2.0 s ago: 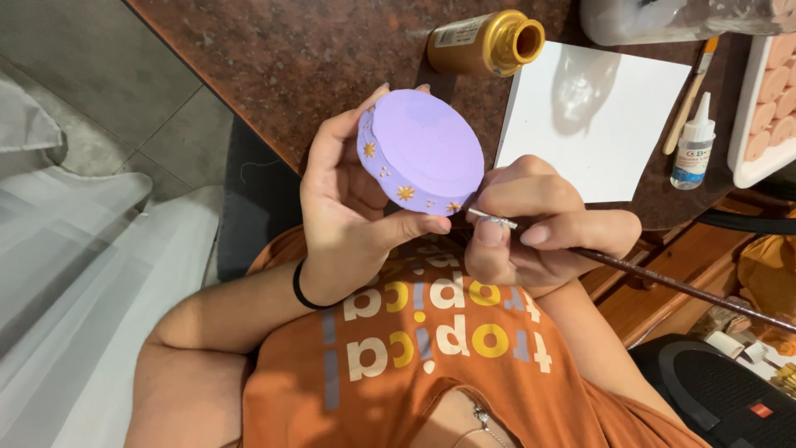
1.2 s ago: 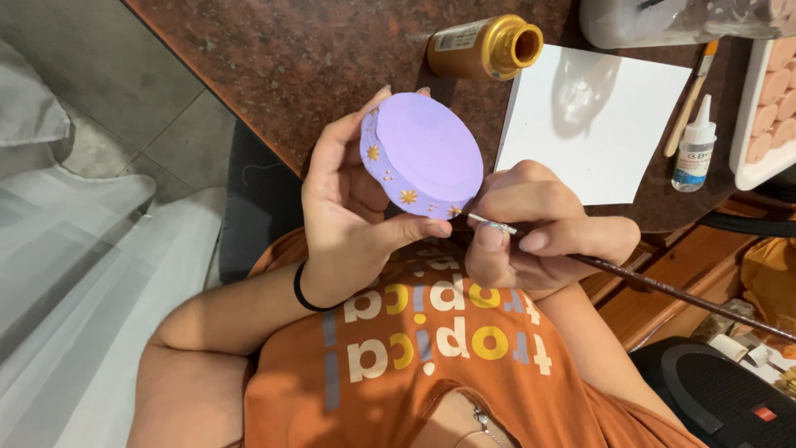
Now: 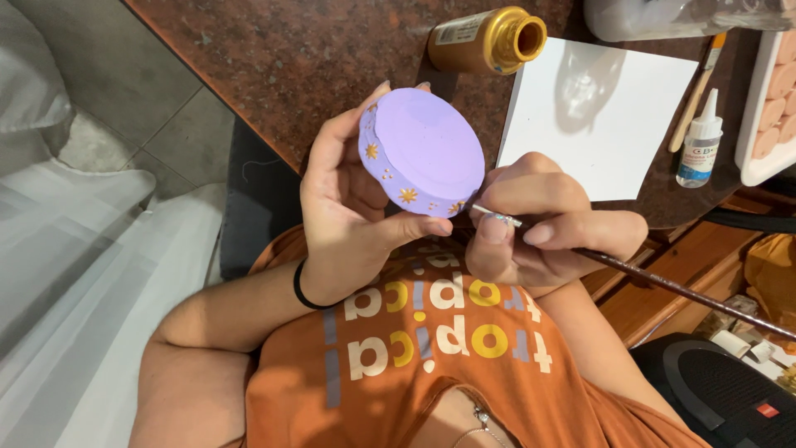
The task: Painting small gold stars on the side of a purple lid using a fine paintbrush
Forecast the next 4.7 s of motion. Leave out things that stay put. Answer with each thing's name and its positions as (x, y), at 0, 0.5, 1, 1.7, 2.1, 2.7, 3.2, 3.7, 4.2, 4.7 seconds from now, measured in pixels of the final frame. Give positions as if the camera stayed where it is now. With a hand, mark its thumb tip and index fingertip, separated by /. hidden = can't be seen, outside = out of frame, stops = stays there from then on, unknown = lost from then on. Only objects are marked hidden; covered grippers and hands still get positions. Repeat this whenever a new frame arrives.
fine paintbrush with dark handle: (639, 273) (647, 266) (639, 287) (638, 291) (634, 301) stops
right hand: (501, 209)/(558, 235) (517, 213)/(573, 238) (498, 222)/(562, 245) (500, 222)/(560, 247) (496, 227)/(553, 250) stops

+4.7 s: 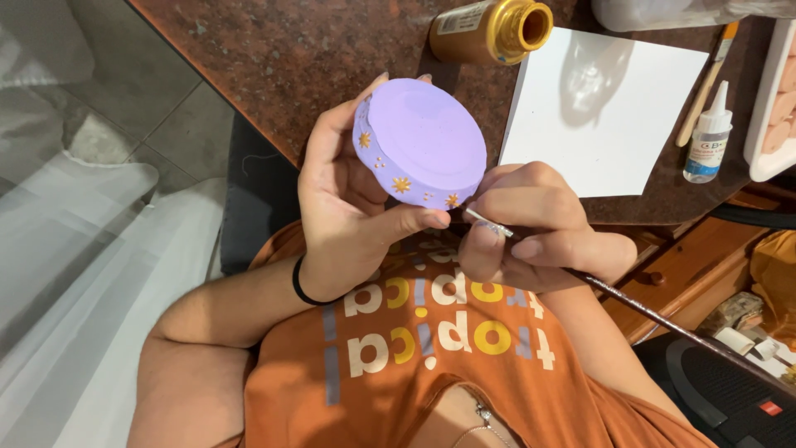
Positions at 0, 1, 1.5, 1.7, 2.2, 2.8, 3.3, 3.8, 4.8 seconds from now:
purple lid with gold stars: (419, 143) (419, 147) (407, 146) (400, 147) (403, 148) (412, 150) (410, 148) (405, 143) (405, 143)
fine paintbrush with dark handle: (632, 302) (634, 303) (656, 234) (580, 205) (569, 211) (701, 211) (639, 305) (629, 304) (626, 306)
left hand: (442, 222)/(377, 89) (442, 226)/(377, 90) (404, 213)/(371, 105) (419, 212)/(361, 83) (418, 211)/(364, 84) (409, 220)/(381, 106) (412, 228)/(382, 87) (408, 217)/(375, 84) (406, 220)/(374, 88)
right hand: (489, 223)/(550, 248) (493, 224)/(553, 253) (605, 206)/(600, 198) (533, 188)/(517, 169) (489, 173)/(495, 173) (646, 192)/(640, 197) (476, 228)/(533, 248) (469, 216)/(524, 237) (469, 213)/(520, 240)

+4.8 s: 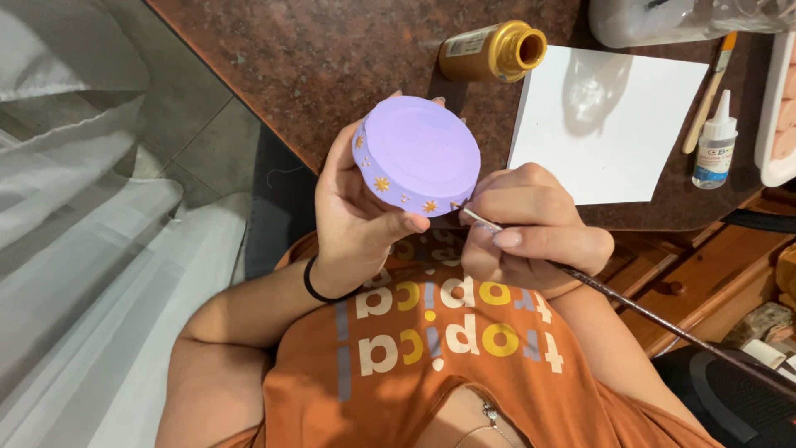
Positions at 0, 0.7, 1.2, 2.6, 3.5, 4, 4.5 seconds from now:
fine paintbrush with dark handle: (624, 301) (600, 231) (580, 225) (621, 296) stops
right hand: (476, 219)/(523, 241) (510, 184)/(504, 175) (493, 180)/(486, 173) (489, 239)/(529, 245) stops

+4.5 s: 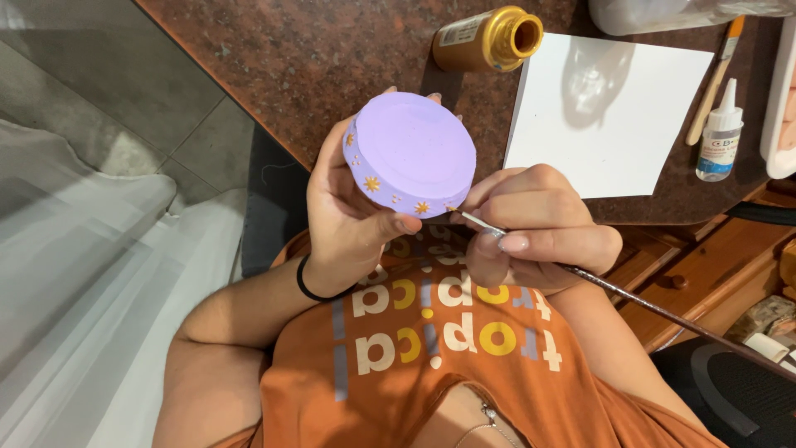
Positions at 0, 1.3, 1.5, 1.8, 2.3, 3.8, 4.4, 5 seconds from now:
purple lid with gold stars: (409, 154) (411, 153) (394, 161) (390, 154) (389, 153) (417, 151) stops
fine paintbrush with dark handle: (624, 294) (697, 268) (614, 199) (580, 207) (581, 206) (572, 267) (607, 297) (593, 301)
left hand: (409, 226)/(381, 103) (401, 223)/(390, 103) (387, 219)/(390, 102) (379, 203)/(382, 103) (377, 208)/(400, 109) (392, 214)/(420, 96) (385, 214)/(404, 98) (386, 218)/(412, 92)
right hand: (490, 235)/(530, 241) (665, 225)/(671, 225) (555, 175)/(550, 167) (485, 166)/(484, 163) (486, 167)/(483, 159) (513, 244)/(524, 239) (485, 241)/(516, 241) (530, 271)/(514, 240)

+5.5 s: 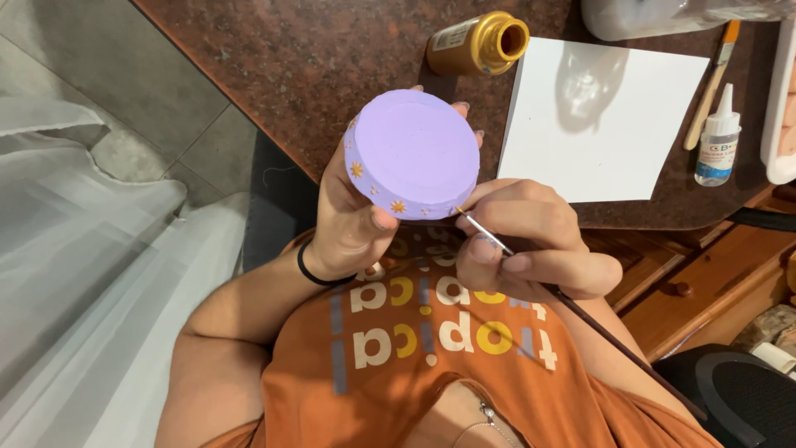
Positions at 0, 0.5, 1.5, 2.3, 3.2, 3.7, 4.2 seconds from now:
fine paintbrush with dark handle: (578, 312) (575, 313) (596, 231) (568, 225) (578, 218) (592, 218) (631, 291)
left hand: (386, 216)/(397, 105) (386, 218)/(396, 106) (369, 232)/(401, 99) (385, 223)/(381, 97) (392, 226)/(386, 103) (400, 223)/(392, 97) (389, 211)/(401, 108)
right hand: (489, 242)/(536, 260) (481, 239)/(523, 256) (479, 171)/(513, 181) (463, 163)/(484, 175) (468, 157)/(489, 171) (478, 161)/(498, 172) (506, 236)/(556, 243)

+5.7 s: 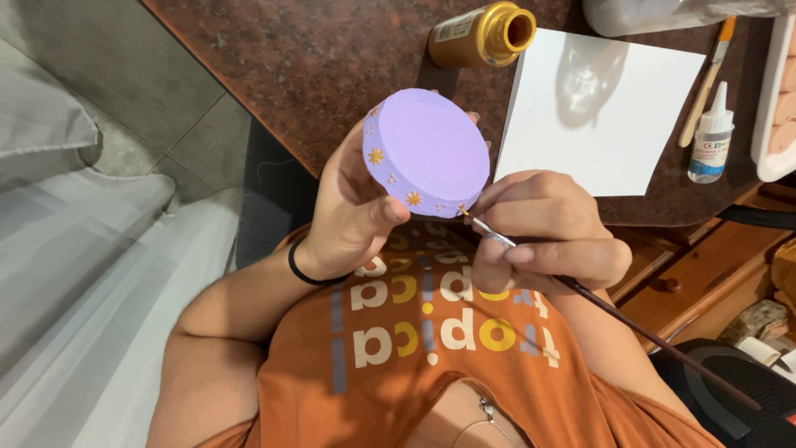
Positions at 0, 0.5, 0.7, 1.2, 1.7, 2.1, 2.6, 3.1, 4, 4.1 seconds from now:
fine paintbrush with dark handle: (607, 307) (607, 307) (616, 304) (611, 309) (614, 308) (622, 312) (622, 310) (624, 311) (614, 314) (611, 310)

